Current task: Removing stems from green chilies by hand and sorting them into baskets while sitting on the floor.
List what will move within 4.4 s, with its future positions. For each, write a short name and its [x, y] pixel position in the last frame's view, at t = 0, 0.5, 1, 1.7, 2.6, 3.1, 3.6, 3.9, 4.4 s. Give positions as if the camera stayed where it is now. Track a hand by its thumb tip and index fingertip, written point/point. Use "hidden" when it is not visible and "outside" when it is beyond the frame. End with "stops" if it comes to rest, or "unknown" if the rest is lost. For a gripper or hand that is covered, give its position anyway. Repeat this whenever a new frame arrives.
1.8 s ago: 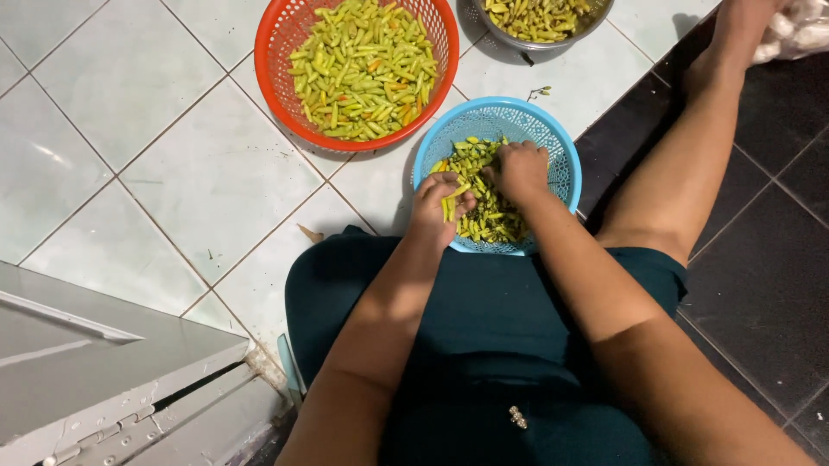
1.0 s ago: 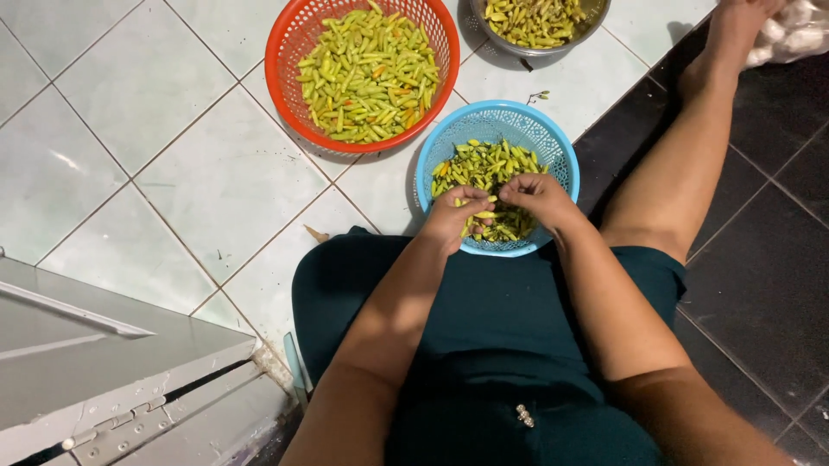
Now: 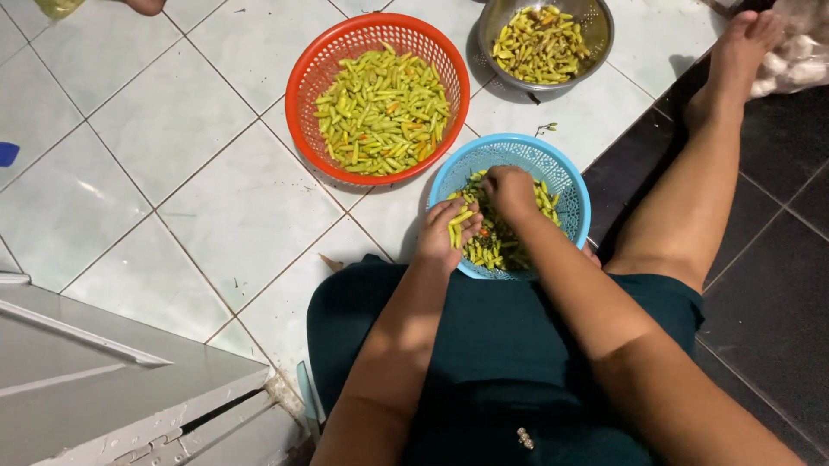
handful of green chilies: [457, 227] [480, 246] [485, 245] [461, 227] [486, 243] [484, 242] [464, 228] [472, 234] [473, 237]
left hand: [456, 203]/[461, 201] [503, 226]/[500, 226] [506, 234]/[503, 236] [462, 209]/[469, 201] [498, 218]/[501, 225] [492, 217]/[499, 224] [465, 207]/[475, 201] [478, 209]/[478, 213] [484, 216]/[482, 217]
right hand: [484, 184]/[489, 182] [516, 216]/[517, 223] [519, 227]/[522, 235] [480, 186]/[484, 177] [510, 205]/[514, 218] [528, 186]/[533, 190] [499, 218]/[500, 212] [497, 221]/[503, 214] [497, 219]/[501, 219]

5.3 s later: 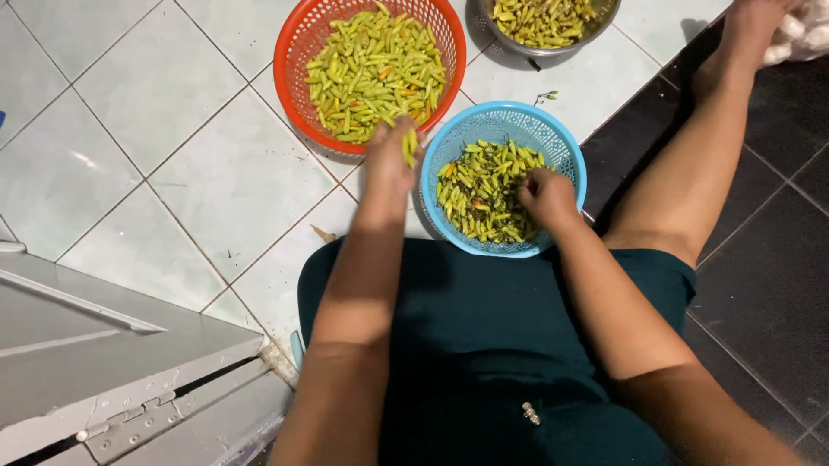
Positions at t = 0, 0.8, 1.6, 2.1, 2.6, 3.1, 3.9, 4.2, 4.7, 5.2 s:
handful of green chilies: hidden hidden hidden hidden hidden [433, 188] [446, 202] [448, 204] [454, 205] [455, 216]
left hand: [404, 116]/[400, 124] [424, 172]/[428, 168] [464, 196]/[463, 193] [436, 181]/[442, 176] [462, 196]/[461, 189] [429, 184]/[435, 172] [472, 202]/[469, 200] [473, 204]/[475, 204] [470, 202]/[472, 210] [462, 200]/[474, 199]
right hand: [525, 189]/[530, 190] [464, 179]/[465, 176] [502, 175]/[505, 172] [456, 198]/[464, 195] [462, 207]/[470, 191] [461, 213]/[458, 200] [473, 196]/[479, 193] [480, 193]/[483, 197] [493, 179]/[499, 183] [494, 212]/[494, 206]

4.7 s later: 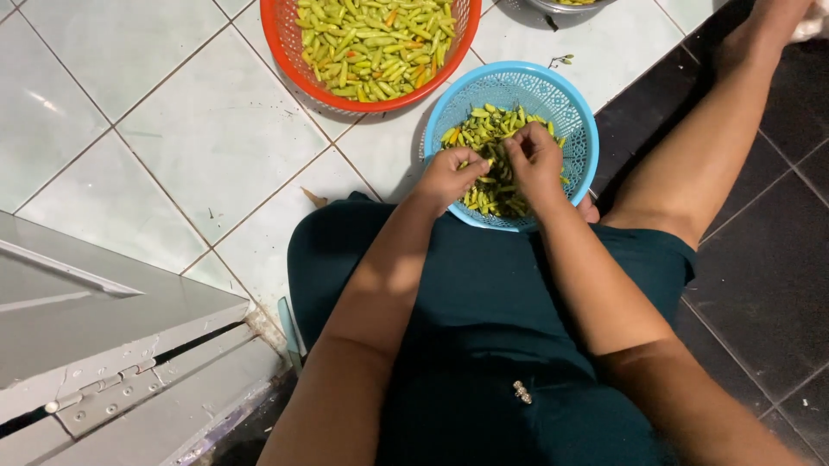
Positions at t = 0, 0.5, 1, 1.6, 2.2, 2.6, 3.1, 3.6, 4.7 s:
handful of green chilies: [464, 166] [464, 177] [469, 171] [465, 170] [470, 165] [473, 177] [459, 162] [467, 166] [448, 160]
left hand: [482, 164]/[483, 172] [472, 161]/[485, 160] [492, 174]/[493, 173] [480, 161]/[477, 163] [493, 171]/[490, 165] [494, 174]/[494, 184] [459, 143]/[470, 151] [492, 170]/[491, 166] [450, 137]/[454, 138]
right hand: [508, 139]/[515, 144] [505, 176]/[505, 170] [505, 164]/[505, 168] [520, 148]/[523, 127] [507, 159]/[512, 152] [498, 162]/[504, 163] [495, 174]/[498, 161] [504, 162]/[507, 172] [492, 158]/[492, 149]

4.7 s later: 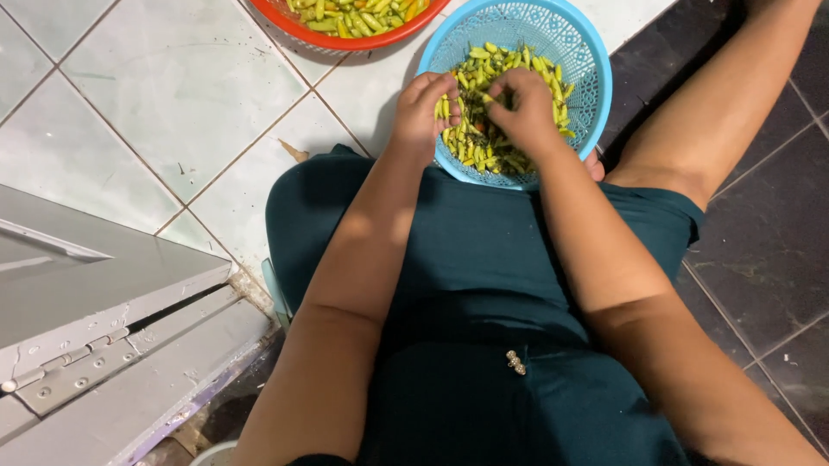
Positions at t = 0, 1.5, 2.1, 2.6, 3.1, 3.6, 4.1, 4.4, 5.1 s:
handful of green chilies: [444, 107] [459, 120] [462, 128] [458, 110] [461, 109] [444, 108] [462, 113] [451, 107] [449, 110]
left hand: [447, 80]/[452, 81] [466, 86]/[475, 101] [482, 98]/[478, 109] [484, 106]/[483, 107] [486, 108]/[485, 103] [445, 87]/[463, 77] [489, 113]/[481, 116] [478, 98]/[476, 96] [450, 89]/[456, 81]
right hand: [494, 106]/[494, 95] [529, 102]/[529, 86] [510, 116]/[509, 108] [500, 114]/[504, 113] [502, 102]/[513, 111] [471, 151]/[465, 145] [490, 119]/[493, 119] [487, 116]/[490, 116] [504, 156]/[520, 153]

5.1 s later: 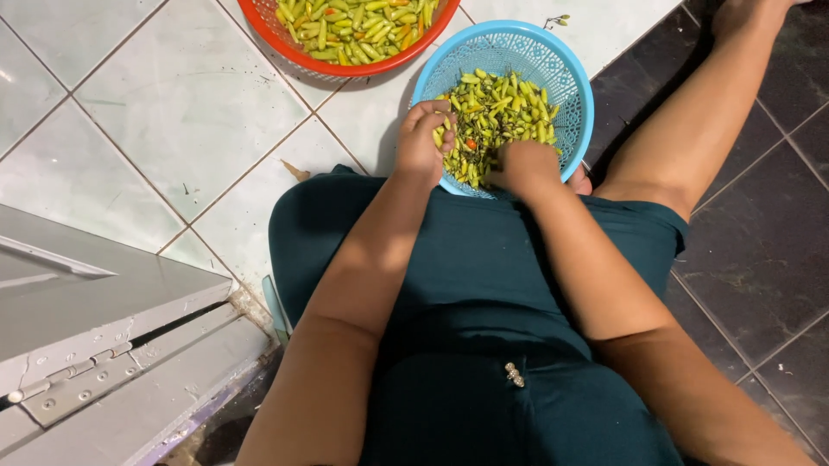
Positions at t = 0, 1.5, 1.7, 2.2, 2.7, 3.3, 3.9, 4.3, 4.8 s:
handful of green chilies: [440, 132] [375, 49] hidden hidden hidden hidden hidden hidden hidden
handful of green chilies: hidden hidden hidden hidden [505, 128] [506, 130] [491, 131] [479, 141] [483, 137]
left hand: [441, 113]/[446, 106] [353, 17]/[361, 14] [334, 7]/[315, 9] [458, 102]/[458, 91] [495, 131]/[501, 107] [504, 134]/[501, 128] [491, 138]/[488, 133] [478, 139]/[484, 128] [500, 136]/[503, 141]
right hand: [494, 175]/[509, 171] [475, 174]/[477, 169] [545, 112]/[546, 107] [534, 130]/[539, 117] [512, 109]/[510, 121] [516, 121]/[520, 127] [521, 140]/[533, 136] [526, 141]/[532, 131] [519, 146]/[526, 140]

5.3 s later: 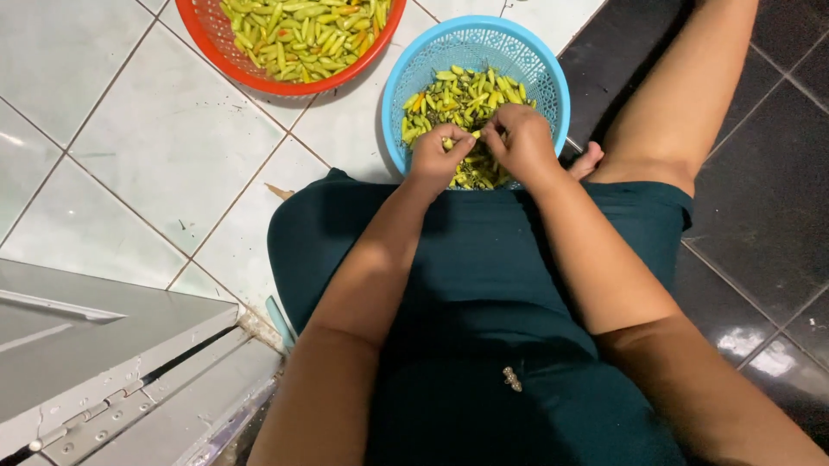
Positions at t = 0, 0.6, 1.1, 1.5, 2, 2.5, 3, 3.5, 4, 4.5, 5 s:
handful of green chilies: [449, 144] [445, 141] [453, 146] [430, 136] [447, 135] [442, 143] [447, 150] [450, 158] [431, 132] [443, 138] [432, 137]
left hand: [467, 136]/[472, 141] [443, 133]/[453, 127] [458, 124]/[464, 130] [452, 123]/[450, 125] [443, 121]/[448, 120] [449, 125]/[453, 126] [463, 137]/[467, 141] [456, 132]/[464, 133] [440, 113]/[446, 111] [464, 132]/[468, 133] [450, 125]/[455, 131]
right hand: [483, 130]/[491, 129] [516, 105]/[519, 85] [469, 139]/[476, 128] [479, 131]/[485, 131] [506, 106]/[511, 97] [487, 134]/[487, 133] [478, 132]/[481, 138] [505, 169]/[510, 171] [491, 142]/[499, 132] [484, 136]/[487, 135] [503, 109]/[511, 108]

